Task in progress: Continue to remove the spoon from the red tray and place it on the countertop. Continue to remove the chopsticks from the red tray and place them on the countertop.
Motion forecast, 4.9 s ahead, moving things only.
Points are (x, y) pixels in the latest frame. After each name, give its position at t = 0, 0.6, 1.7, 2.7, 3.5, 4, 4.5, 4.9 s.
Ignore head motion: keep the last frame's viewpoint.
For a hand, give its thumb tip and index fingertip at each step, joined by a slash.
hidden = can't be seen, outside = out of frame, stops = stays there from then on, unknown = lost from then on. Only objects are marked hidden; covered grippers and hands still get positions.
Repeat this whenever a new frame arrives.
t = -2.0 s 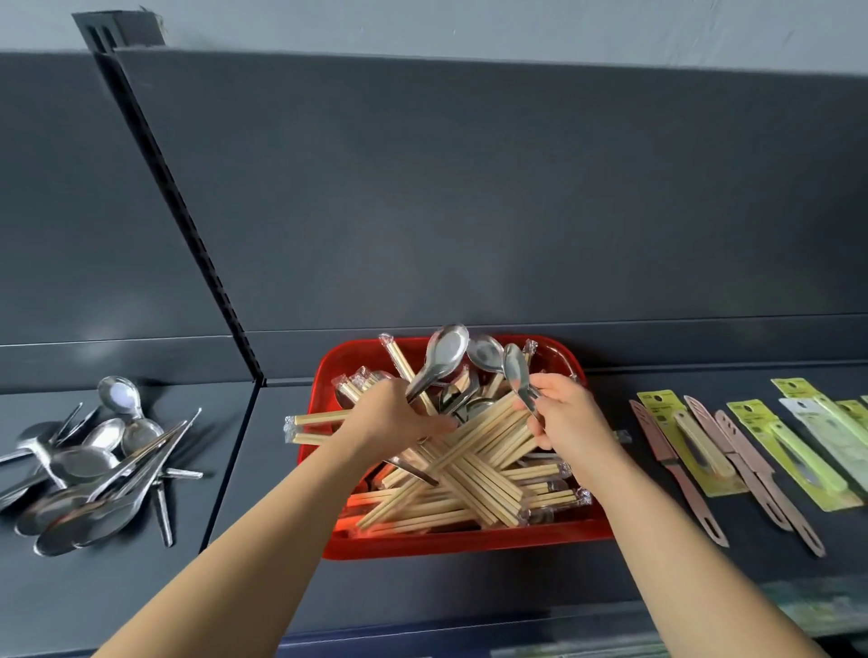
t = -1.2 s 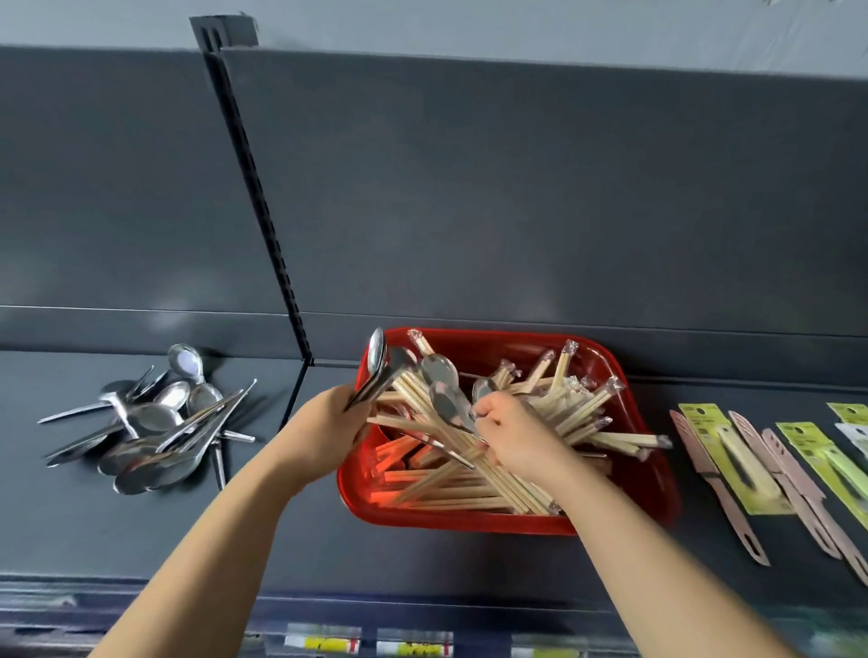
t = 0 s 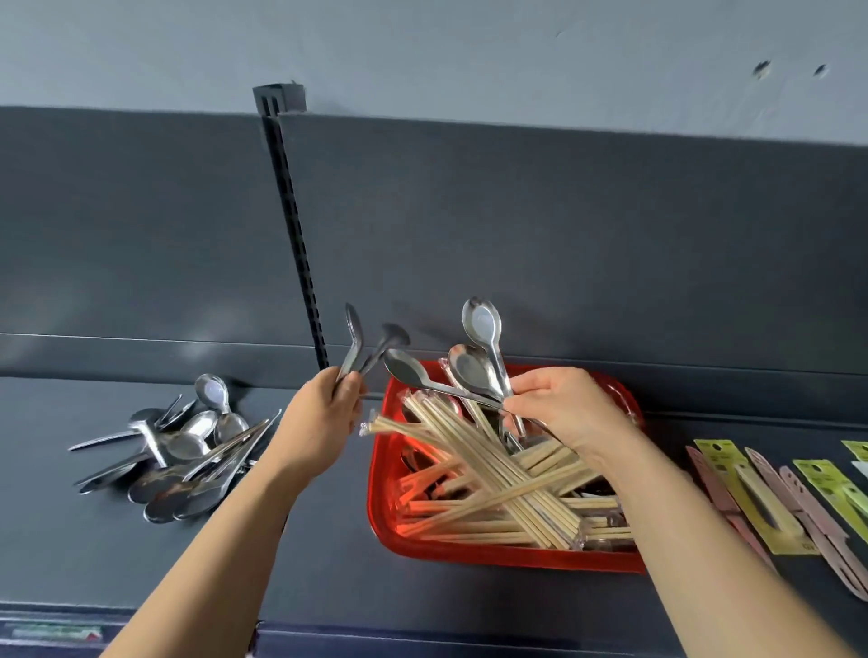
bunch of metal spoons: (355, 358) (150, 425) hidden hidden hidden hidden hidden hidden
bunch of metal spoons: (481, 374) (264, 410) (260, 422) stops
bunch of wrapped chopsticks: hidden hidden hidden (452, 409) (497, 427) (499, 435) (474, 375) (328, 318)
bunch of wrapped chopsticks: hidden hidden hidden (500, 463) (576, 433) (587, 432) (567, 378) (460, 343)
left hand: (351, 374)/(358, 399) (155, 441)/(148, 457) (293, 385)/(298, 376) (451, 432)/(447, 438) (534, 467)/(493, 457) (519, 476)/(500, 469) (486, 391)/(478, 413) (356, 324)/(370, 345)
right hand: (506, 406)/(500, 396) (281, 443)/(278, 434) (406, 398)/(414, 383) (496, 493)/(509, 459) (572, 451)/(585, 464) (582, 445)/(586, 457) (574, 410)/(567, 413) (475, 372)/(463, 377)

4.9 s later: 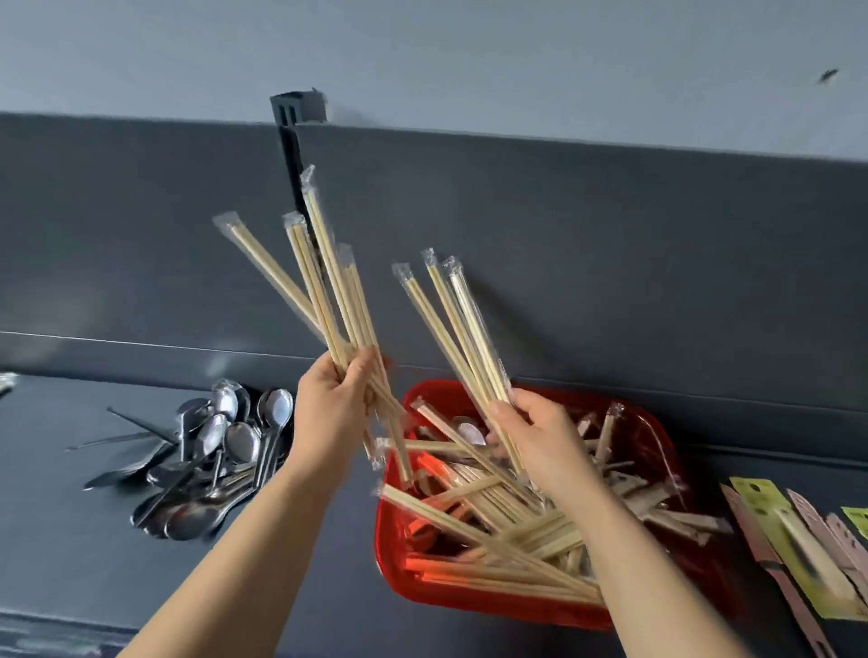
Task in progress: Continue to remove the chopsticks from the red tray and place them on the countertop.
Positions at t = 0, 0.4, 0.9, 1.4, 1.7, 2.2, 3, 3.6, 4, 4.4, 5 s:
bunch of wrapped chopsticks: (339, 339) (71, 393) outside outside outside outside hidden hidden hidden hidden hidden
bunch of wrapped chopsticks: (477, 369) (231, 375) outside outside outside outside hidden hidden hidden hidden hidden
bunch of wrapped chopsticks: hidden hidden hidden hidden hidden hidden hidden hidden (486, 482) (523, 493) (487, 437)
bunch of wrapped chopsticks: hidden hidden hidden hidden hidden hidden hidden hidden hidden (592, 525) (587, 495)
left hand: (367, 346)/(382, 368) (99, 381)/(139, 396) outside outside outside outside (12, 480)/(19, 476) (418, 538)/(424, 519) (463, 482)/(455, 485) (522, 552)/(508, 534) (501, 444)/(492, 459)
right hand: (492, 401)/(479, 405) (256, 404)/(239, 419) outside outside outside outside (160, 573)/(191, 547) (562, 621)/(570, 594) (638, 571)/(636, 555) (626, 522)/(632, 500) (583, 497)/(580, 486)

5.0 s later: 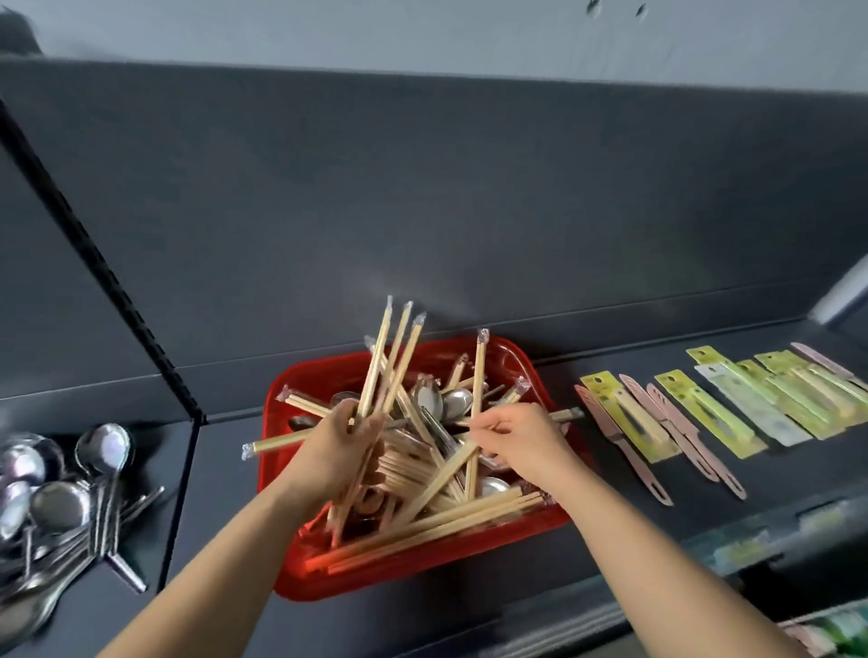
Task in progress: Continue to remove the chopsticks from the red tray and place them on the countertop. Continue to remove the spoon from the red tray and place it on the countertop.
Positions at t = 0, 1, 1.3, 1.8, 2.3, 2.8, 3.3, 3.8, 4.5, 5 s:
bunch of wrapped chopsticks: (369, 407) (400, 386) (388, 371) (390, 387) (189, 284) outside hidden outside outside outside
bunch of wrapped chopsticks: (473, 431) (473, 426) (478, 413) (457, 423) (409, 312) outside outside outside outside hidden
left hand: (383, 410)/(378, 427) (410, 398)/(396, 391) (400, 381)/(397, 379) (402, 397)/(398, 406) (236, 301)/(233, 316) outside unknown
right hand: (470, 434)/(466, 425) (460, 394)/(471, 364) (474, 390)/(484, 368) (457, 388)/(460, 360) (409, 276)/(410, 240) outside outside outside outside outside

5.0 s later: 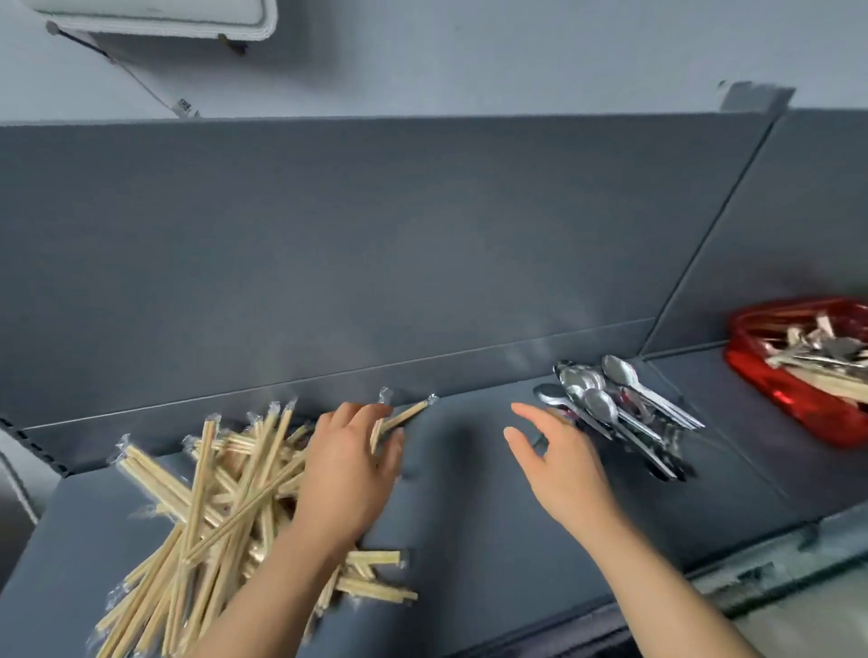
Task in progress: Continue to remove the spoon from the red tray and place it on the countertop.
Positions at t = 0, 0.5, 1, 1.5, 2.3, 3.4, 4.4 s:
bunch of metal spoons: hidden hidden hidden (811, 349) (842, 345) (867, 273) (816, 326)
bunch of metal spoons: hidden hidden hidden (848, 367) outside (844, 352) (841, 354)
left hand: (395, 434)/(390, 415) (776, 433)/(768, 424) (866, 356)/(856, 351) (807, 352)/(803, 351) outside/(820, 355) outside (815, 312)/(824, 326)
right hand: (509, 430)/(509, 405) outside outside outside outside outside outside

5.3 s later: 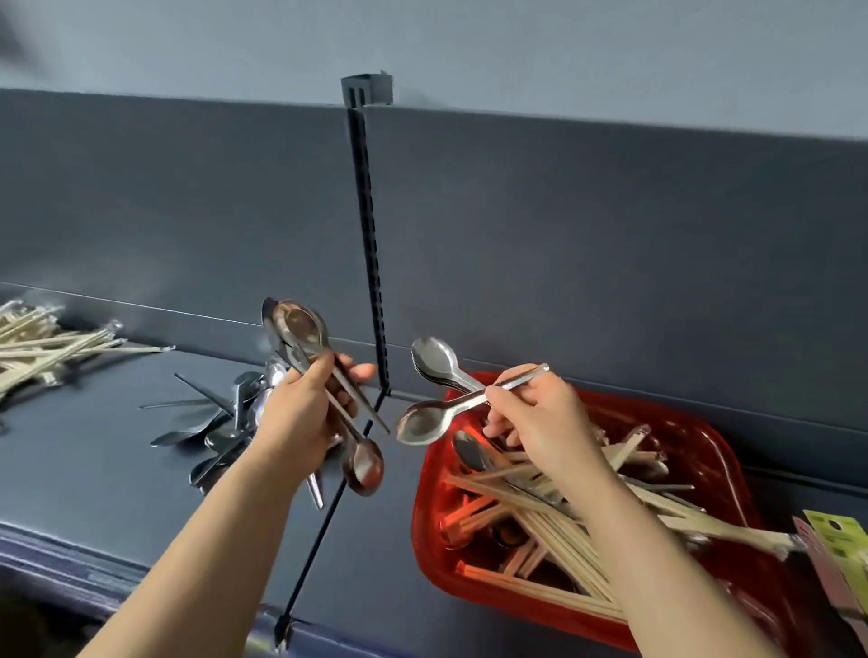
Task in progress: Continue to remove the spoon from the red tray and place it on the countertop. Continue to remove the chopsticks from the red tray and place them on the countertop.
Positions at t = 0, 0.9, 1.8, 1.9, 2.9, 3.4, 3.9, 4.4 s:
bunch of metal spoons: (323, 380) (245, 410) hidden hidden hidden hidden hidden hidden
bunch of metal spoons: (458, 396) (320, 410) (318, 400) stops
bunch of wrapped chopsticks: hidden hidden hidden hidden (548, 405) (560, 441) (525, 375) (495, 349)
bunch of wrapped chopsticks: hidden hidden hidden hidden (721, 500) (770, 494) (608, 486) (634, 484)
left hand: (332, 349)/(346, 361) (260, 383)/(235, 390) (429, 409)/(435, 395) (482, 443)/(493, 427) (549, 419)/(531, 432) (565, 470)/(552, 465) (546, 367)/(539, 377) (504, 312)/(519, 336)
right hand: (490, 393)/(494, 393) (324, 406)/(320, 424) (564, 440)/(553, 430) (606, 467)/(599, 456) (726, 489)/(720, 488) (779, 497)/(768, 497) (618, 540)/(618, 501) (641, 502)/(654, 530)

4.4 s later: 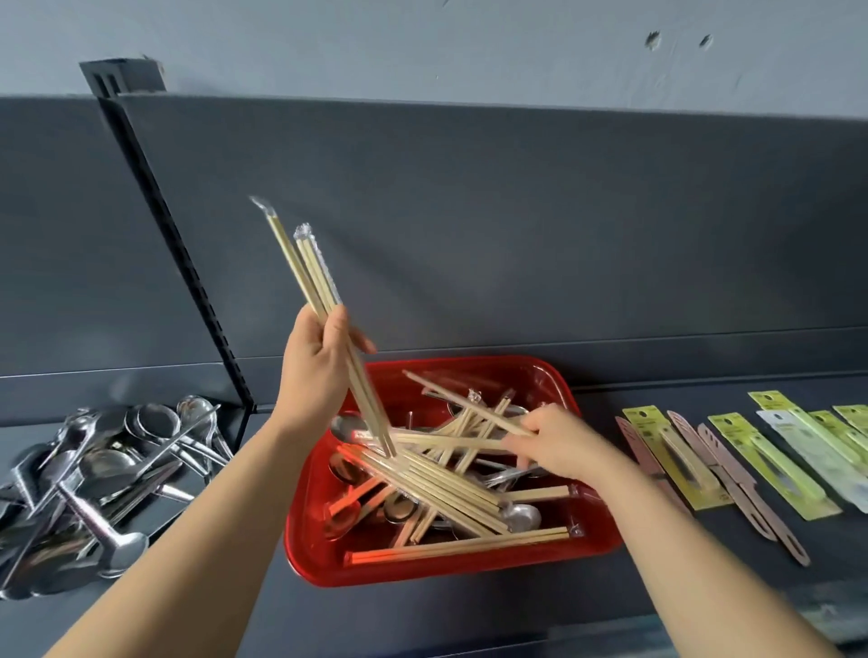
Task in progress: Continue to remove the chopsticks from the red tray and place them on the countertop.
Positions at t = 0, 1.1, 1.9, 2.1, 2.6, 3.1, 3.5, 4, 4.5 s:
bunch of wrapped chopsticks: (336, 336) (419, 438) (437, 411) (424, 354) (161, 367) outside outside outside outside
bunch of wrapped chopsticks: (495, 429) (582, 403) (595, 392) (588, 361) (363, 328) outside outside outside outside
left hand: (338, 299)/(356, 319) (441, 474)/(422, 446) (458, 434)/(441, 430) (450, 345)/(444, 361) (161, 317)/(196, 334) outside outside outside outside
right hand: (503, 442)/(515, 463) (575, 427)/(587, 437) (572, 402)/(573, 416) (567, 375)/(565, 391) (367, 344)/(370, 365) outside outside outside outside

